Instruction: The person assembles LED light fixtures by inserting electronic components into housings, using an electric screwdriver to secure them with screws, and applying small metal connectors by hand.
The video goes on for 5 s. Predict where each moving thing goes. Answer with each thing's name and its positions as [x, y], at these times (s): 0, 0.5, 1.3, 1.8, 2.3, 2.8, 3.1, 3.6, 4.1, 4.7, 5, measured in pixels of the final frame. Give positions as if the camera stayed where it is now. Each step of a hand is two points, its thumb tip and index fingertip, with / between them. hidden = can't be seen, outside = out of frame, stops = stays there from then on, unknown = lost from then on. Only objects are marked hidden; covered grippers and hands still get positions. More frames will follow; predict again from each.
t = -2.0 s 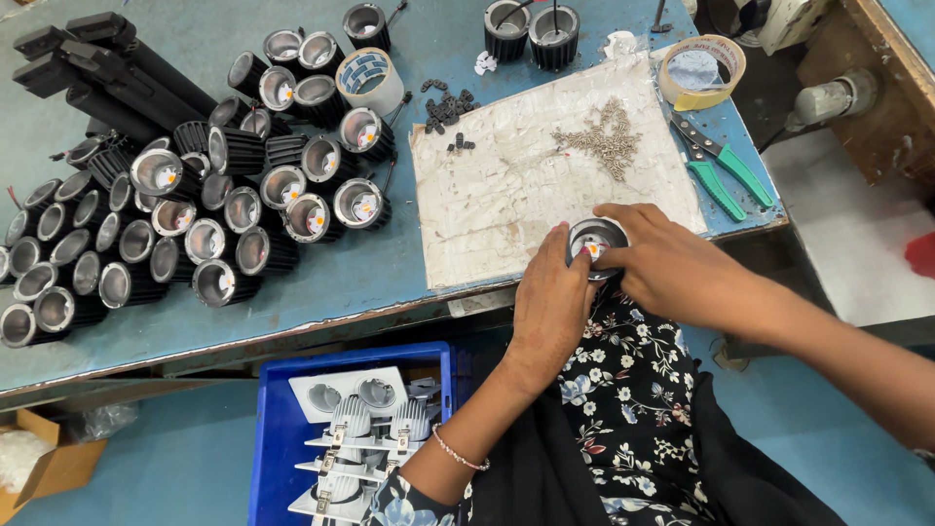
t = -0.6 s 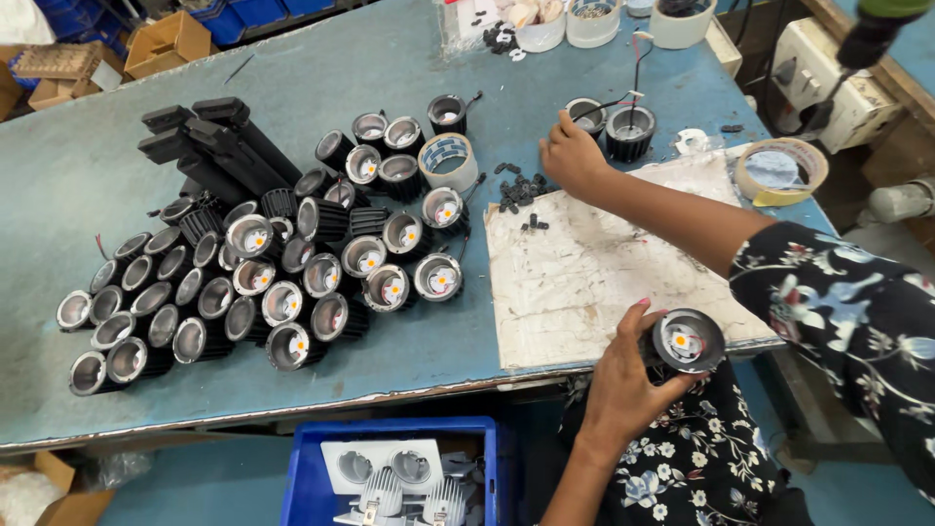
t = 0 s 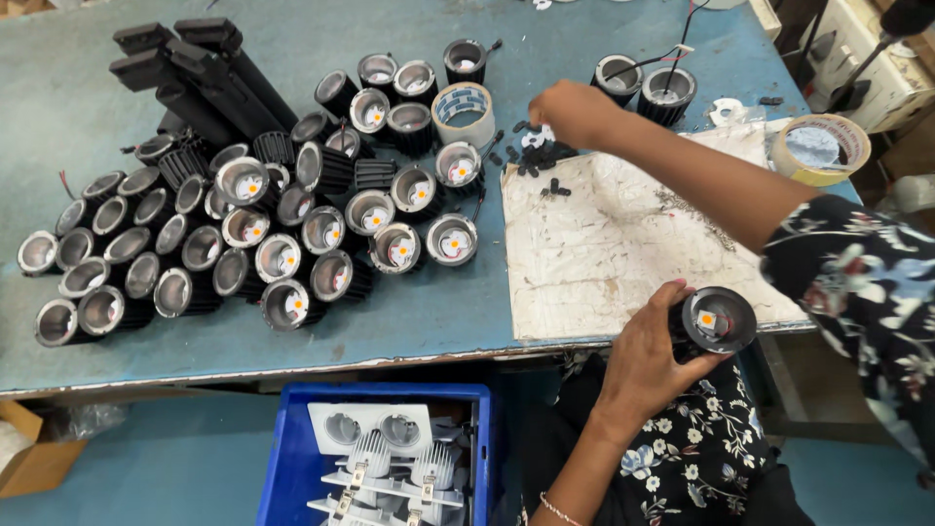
white plastic LED holder ring: hidden [656, 238] [680, 269] [713, 259] [713, 319] [710, 324] [714, 320] stops
left hand: [728, 357]/[677, 277] [727, 356]/[677, 282] [726, 356]/[671, 278] [725, 355]/[668, 278] [726, 351]/[669, 276] [727, 352]/[670, 279] [721, 350]/[700, 300] [721, 356]/[702, 311] stops
right hand: [553, 125]/[539, 126] [652, 226]/[641, 213] [687, 282]/[679, 249] [729, 279]/[702, 242] [733, 325]/[706, 302] [736, 324]/[699, 305] [753, 286]/[742, 268] [741, 264]/[728, 257] stops

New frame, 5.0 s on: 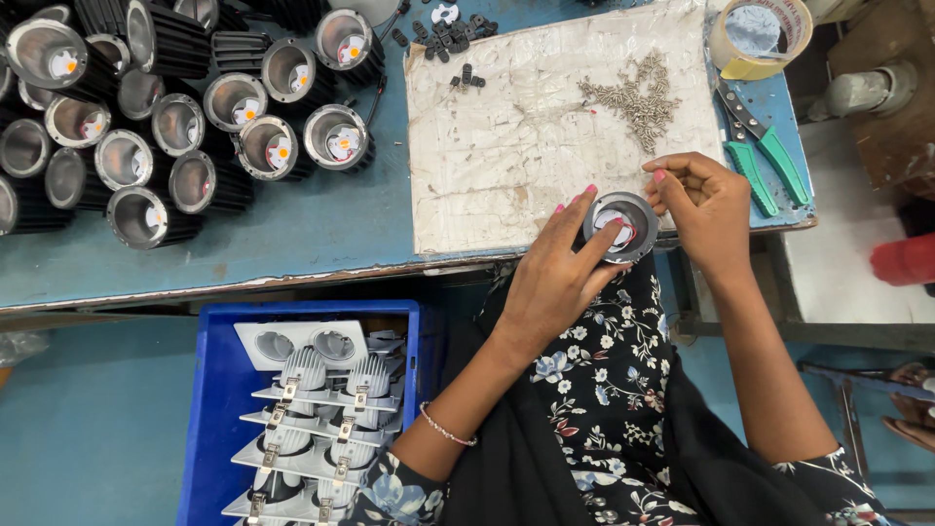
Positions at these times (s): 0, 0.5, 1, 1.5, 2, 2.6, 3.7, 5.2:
right hand: [659, 173]/[648, 167] [662, 176]/[649, 169] [658, 174]/[648, 168] [660, 152]/[649, 144] [624, 89]/[623, 80] [593, 82]/[598, 72] outside outside

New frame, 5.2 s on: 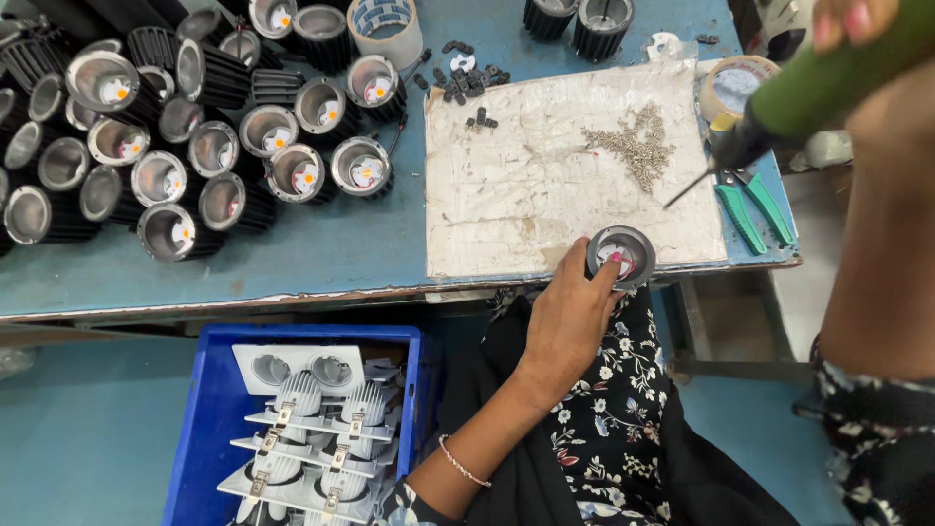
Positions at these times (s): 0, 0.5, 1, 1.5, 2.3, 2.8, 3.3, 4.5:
black finned LED housing with wire: [619, 257] [621, 257] [621, 256] [622, 255] [616, 239] [613, 208] stops
green electric screwdriver: [825, 80] [794, 131] [780, 126] [764, 137] [799, 103] hidden hidden [834, 152]
white plastic LED holder ring: [615, 262] [616, 261] [616, 260] [616, 258] [612, 247] [610, 231] [608, 213] [608, 213]
left hand: [620, 295]/[614, 258] [618, 293]/[614, 258] [614, 291]/[614, 256] [617, 291]/[612, 260] [621, 276]/[608, 250] [619, 244]/[611, 197] [495, 185]/[485, 178] [611, 285]/[606, 277]
right hand: [869, 23]/[824, 27] [851, 119]/[778, 106] [871, 110]/[774, 101] [835, 121]/[773, 106] [919, 45]/[836, 89] unknown

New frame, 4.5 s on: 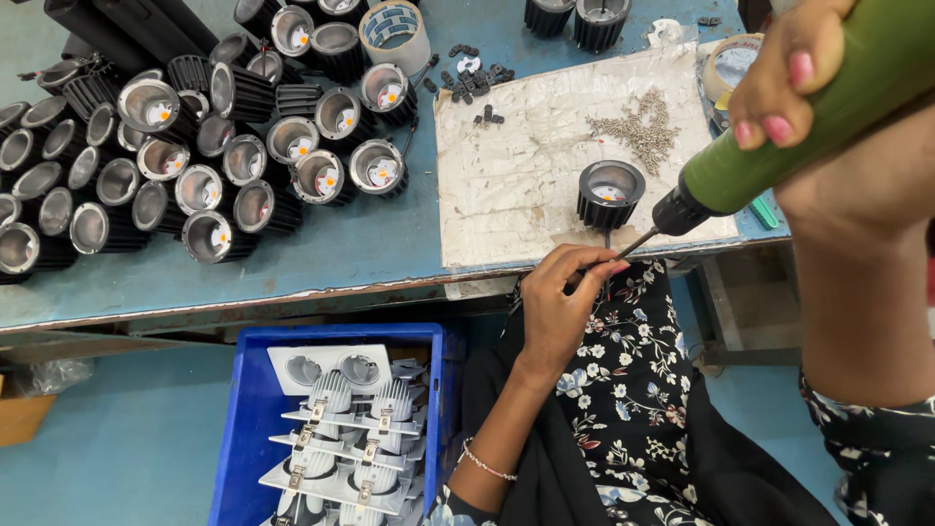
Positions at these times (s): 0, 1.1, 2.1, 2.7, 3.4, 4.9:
black finned LED housing with wire: [609, 194] [609, 194] [523, 188] [577, 227] [578, 223] [579, 217]
green electric screwdriver: [818, 114] [836, 119] [856, 160] [800, 140] [703, 105] [669, 89]
white plastic LED holder ring: [608, 194] [608, 194] [526, 193] [573, 231] [572, 227] [572, 220]
left hand: [616, 264]/[610, 257] [607, 232]/[579, 173] [577, 180]/[498, 167] [603, 255]/[570, 210] [589, 254]/[568, 224] [592, 249]/[573, 225]
right hand: [874, 89]/[820, 120] outside/[847, 112] [928, 90]/outside [841, 98]/[839, 126] [744, 77]/[698, 121] [710, 67]/[664, 52]

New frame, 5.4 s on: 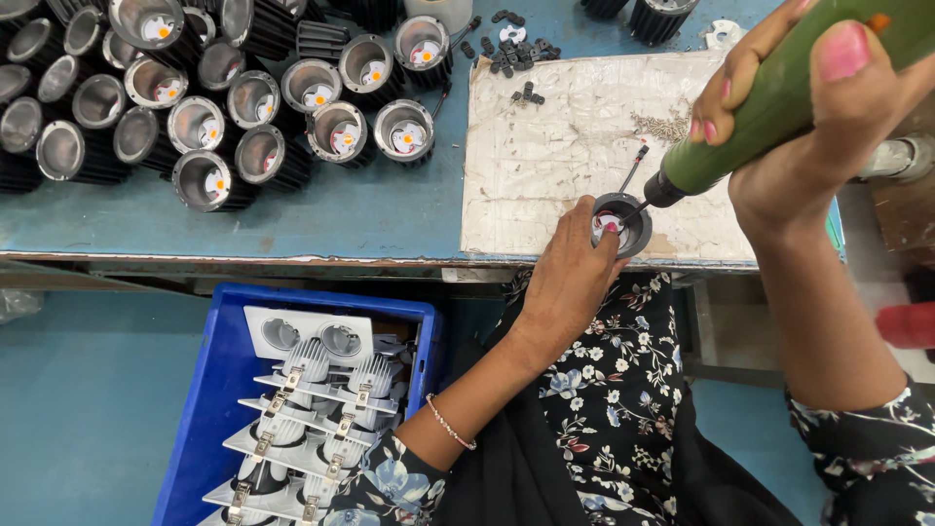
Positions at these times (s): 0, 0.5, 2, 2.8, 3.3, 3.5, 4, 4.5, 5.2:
black finned LED housing with wire: [618, 226] [617, 228] [618, 239] [614, 243] [607, 243] [612, 242] [617, 249] [659, 274] [669, 278]
green electric screwdriver: [782, 102] [794, 94] [837, 102] [782, 90] [743, 101] [746, 85] [918, 67] hidden hidden
white plastic LED holder ring: [609, 229] [608, 231] [614, 239] [612, 247] [608, 248] [611, 243] [613, 245] [650, 265] [665, 273]
left hand: [624, 261]/[607, 230] [623, 263]/[609, 232] [634, 265]/[616, 199] [628, 268]/[601, 199] [630, 261]/[600, 197] [632, 263]/[605, 196] [631, 272]/[614, 206] [669, 294]/[664, 231] [668, 327]/[648, 232]
right hand: [834, 63]/[782, 61] [774, 41]/[774, 59] [768, 98]/[791, 72] [661, 122]/[719, 86] [649, 129]/[688, 106] [671, 104]/[701, 93] [895, 110]/[932, 72] [664, 268]/[666, 227] [684, 277]/[691, 225]

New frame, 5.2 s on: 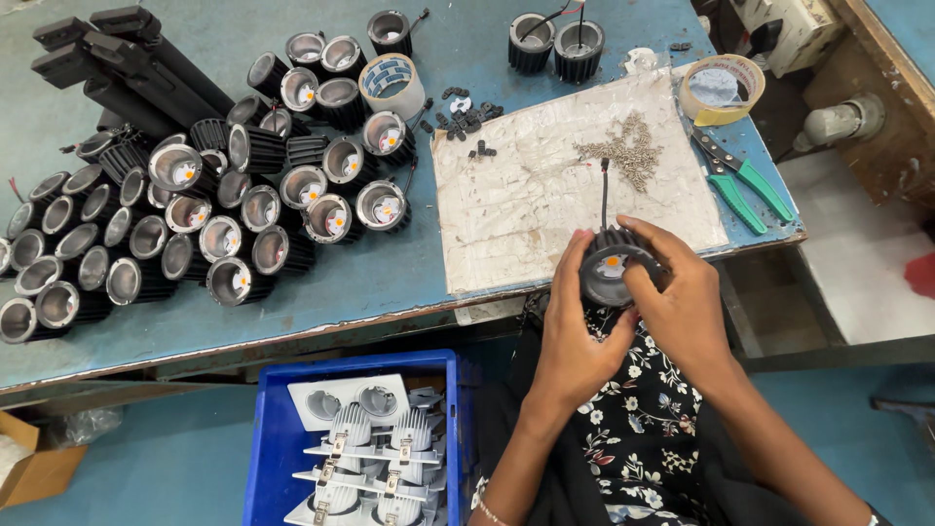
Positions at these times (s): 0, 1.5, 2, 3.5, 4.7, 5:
black finned LED housing with wire: [617, 269] [589, 238] [589, 234] [587, 226] stops
left hand: [628, 312]/[583, 235] [618, 260]/[568, 203] [622, 255]/[574, 204] [588, 255]/[598, 222] [600, 251]/[598, 223] [606, 248]/[603, 223]
right hand: [632, 265]/[625, 219] [610, 224]/[609, 218] [609, 225]/[612, 219] [621, 264]/[608, 246] [460, 125]/[465, 121] [484, 109]/[483, 99]

